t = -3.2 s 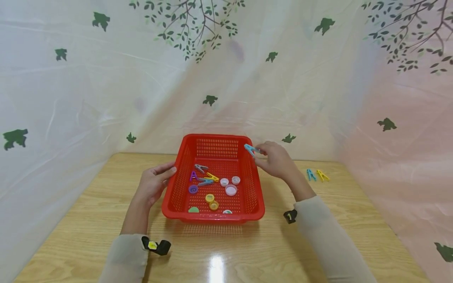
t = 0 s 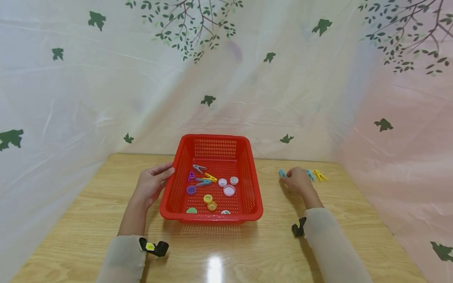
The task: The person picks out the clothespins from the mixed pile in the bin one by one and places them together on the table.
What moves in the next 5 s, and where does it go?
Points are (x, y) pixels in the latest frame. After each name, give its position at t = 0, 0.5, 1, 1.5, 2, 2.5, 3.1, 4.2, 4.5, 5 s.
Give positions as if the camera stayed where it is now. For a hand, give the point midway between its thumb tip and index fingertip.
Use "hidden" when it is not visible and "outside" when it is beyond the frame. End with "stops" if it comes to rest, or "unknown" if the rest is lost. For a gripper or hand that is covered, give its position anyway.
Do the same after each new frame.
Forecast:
right hand: (284, 180) (285, 181) (287, 180) (288, 180) (287, 171) (283, 164) (270, 156) (249, 157) (246, 156) (234, 144)

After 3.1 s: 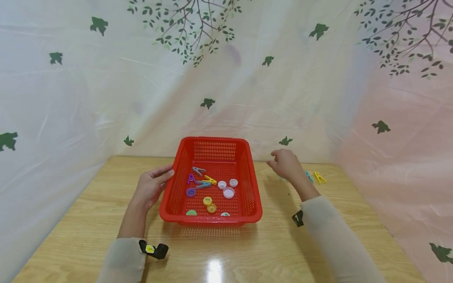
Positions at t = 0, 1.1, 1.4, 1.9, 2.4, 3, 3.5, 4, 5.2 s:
right hand: (269, 158) (249, 159) (245, 158) (233, 146) (219, 142) (210, 147) (209, 154) (207, 167) (206, 185)

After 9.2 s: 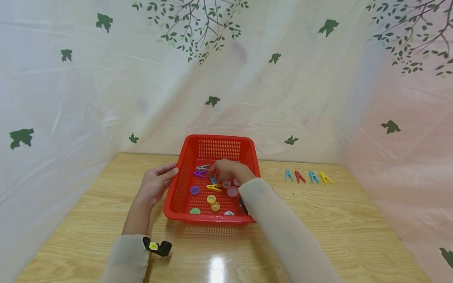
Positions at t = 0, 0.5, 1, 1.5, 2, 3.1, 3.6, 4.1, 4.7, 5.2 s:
right hand: (212, 181) (216, 183) (216, 183) (214, 183) (214, 184) (217, 178) stops

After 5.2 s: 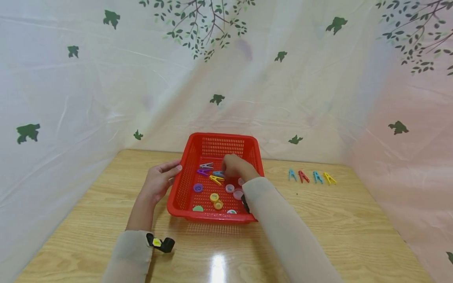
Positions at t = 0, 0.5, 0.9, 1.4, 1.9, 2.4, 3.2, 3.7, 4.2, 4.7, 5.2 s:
light blue clothespin: (219, 174) (218, 169) (215, 166) (217, 162) (217, 158) (221, 151) (240, 137) (252, 135) (261, 139) (274, 146) (286, 157)
right hand: (223, 175) (221, 171) (220, 168) (220, 163) (220, 159) (224, 153) (243, 140) (255, 138) (266, 141) (276, 149) (289, 160)

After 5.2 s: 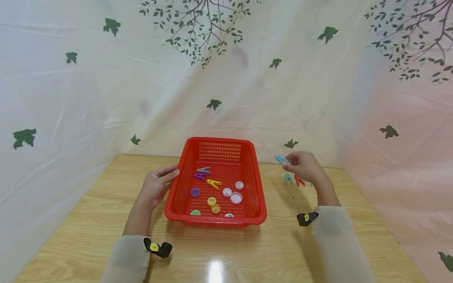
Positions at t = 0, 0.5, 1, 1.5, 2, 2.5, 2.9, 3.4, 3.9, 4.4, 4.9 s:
light blue clothespin: (282, 160) (291, 169) (295, 176) (304, 178) (318, 181) (328, 185) (331, 189) (332, 192) stops
right hand: (284, 163) (293, 173) (299, 180) (307, 182) (319, 184) (330, 188) (334, 192) (335, 197) stops

